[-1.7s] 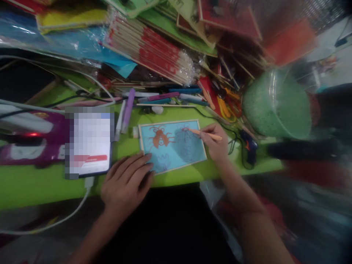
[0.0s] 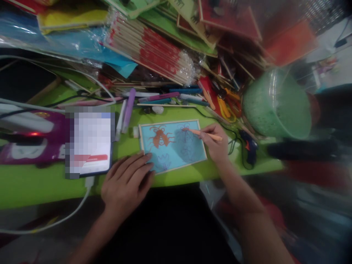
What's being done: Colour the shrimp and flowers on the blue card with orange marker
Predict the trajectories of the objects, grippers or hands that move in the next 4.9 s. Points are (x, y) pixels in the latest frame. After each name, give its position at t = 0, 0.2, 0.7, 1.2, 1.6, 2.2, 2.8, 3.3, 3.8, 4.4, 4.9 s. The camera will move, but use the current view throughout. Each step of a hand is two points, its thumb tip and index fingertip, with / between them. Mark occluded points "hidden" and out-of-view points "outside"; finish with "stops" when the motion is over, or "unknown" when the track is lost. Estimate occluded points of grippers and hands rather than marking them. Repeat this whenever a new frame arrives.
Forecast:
right hand: (201, 133)/(202, 133) (200, 134)/(201, 133) (196, 135)/(197, 135) (200, 133)/(202, 134) (198, 135)/(199, 135) (200, 133)/(202, 134) (204, 132)/(204, 133) (196, 135)/(197, 135) (195, 135)/(197, 134) (194, 136)/(195, 136) (193, 138)/(195, 138)

